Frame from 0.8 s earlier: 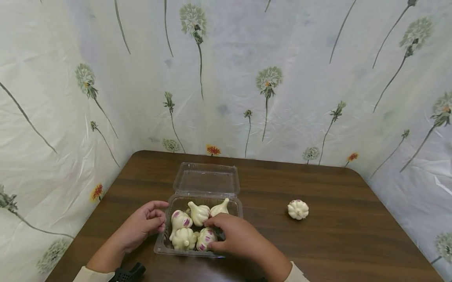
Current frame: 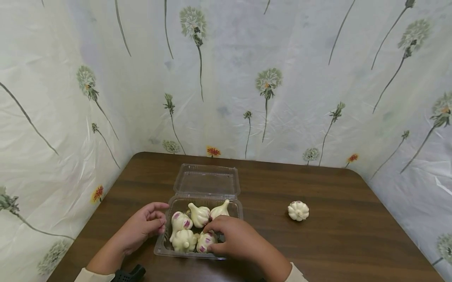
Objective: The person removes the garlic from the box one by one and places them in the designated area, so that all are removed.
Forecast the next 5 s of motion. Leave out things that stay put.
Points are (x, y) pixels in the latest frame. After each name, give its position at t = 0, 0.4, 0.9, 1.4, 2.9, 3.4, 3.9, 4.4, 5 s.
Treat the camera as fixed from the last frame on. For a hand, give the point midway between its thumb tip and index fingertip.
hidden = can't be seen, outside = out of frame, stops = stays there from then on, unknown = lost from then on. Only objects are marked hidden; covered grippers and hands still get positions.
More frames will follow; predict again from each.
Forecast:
white garlic bulb with purple marks: (206, 242) (205, 241) (205, 238) (208, 231) (231, 208) (243, 205) (255, 204) (265, 202) (277, 203)
right hand: (214, 237) (215, 236) (217, 232) (219, 227) (243, 204) (254, 200) (266, 199) (275, 198) (287, 199)

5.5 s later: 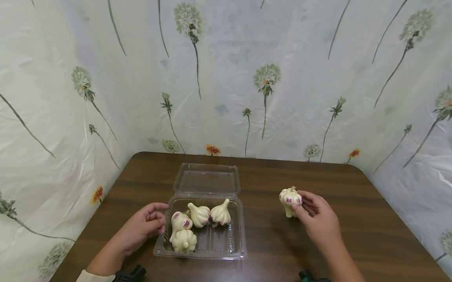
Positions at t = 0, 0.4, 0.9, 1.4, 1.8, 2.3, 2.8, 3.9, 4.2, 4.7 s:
white garlic bulb with purple marks: (290, 199) (301, 199) (312, 199) (322, 201) (322, 204) (320, 207) (318, 209) stops
right hand: (301, 195) (311, 195) (322, 194) (331, 195) (332, 197) (330, 200) (329, 201) (330, 202) (334, 199) (333, 193)

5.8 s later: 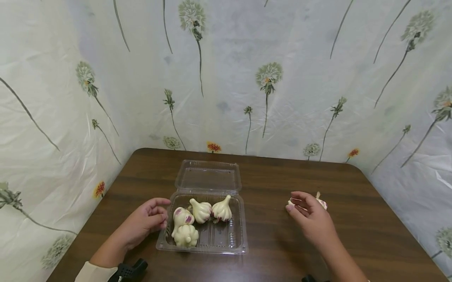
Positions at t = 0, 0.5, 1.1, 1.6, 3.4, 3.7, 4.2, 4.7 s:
right hand: (294, 197) (279, 198) (261, 198) (252, 197) (228, 200) (227, 200) (229, 201) (228, 206)

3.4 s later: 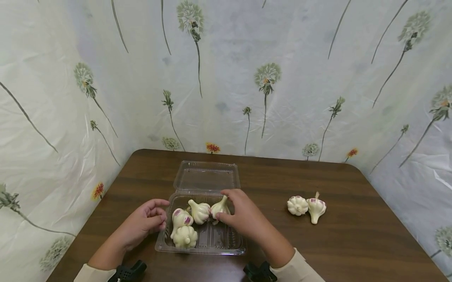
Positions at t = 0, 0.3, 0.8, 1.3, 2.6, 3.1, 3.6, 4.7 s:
white garlic bulb with purple marks: (220, 210) (220, 210) (220, 210) (220, 212) (219, 210) (220, 207) (222, 207) (234, 206)
right hand: (227, 200) (226, 201) (228, 202) (227, 207) (228, 204) (230, 201) (232, 200) (247, 201)

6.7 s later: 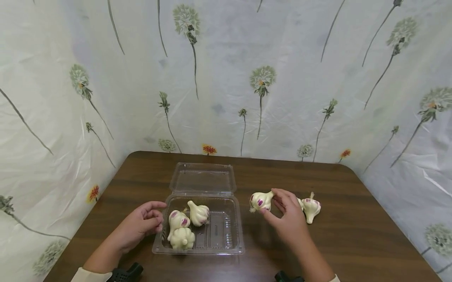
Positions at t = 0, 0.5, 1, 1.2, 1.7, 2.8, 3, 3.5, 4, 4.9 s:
white garlic bulb with purple marks: (261, 201) (268, 200) (277, 197) (282, 197) (293, 197) (317, 201) (321, 201) (326, 206) (328, 210) (330, 216)
right hand: (272, 197) (279, 197) (288, 195) (292, 194) (303, 193) (327, 197) (332, 197) (338, 201) (340, 203) (343, 205)

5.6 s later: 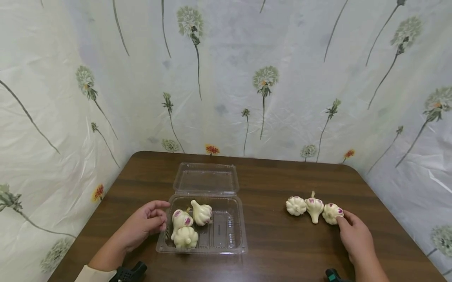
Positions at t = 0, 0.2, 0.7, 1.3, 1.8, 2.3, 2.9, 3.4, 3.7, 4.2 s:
right hand: (346, 206) (346, 206) (349, 206) (342, 200) (311, 199) (290, 200) (264, 205) (249, 206) (241, 208) (230, 211)

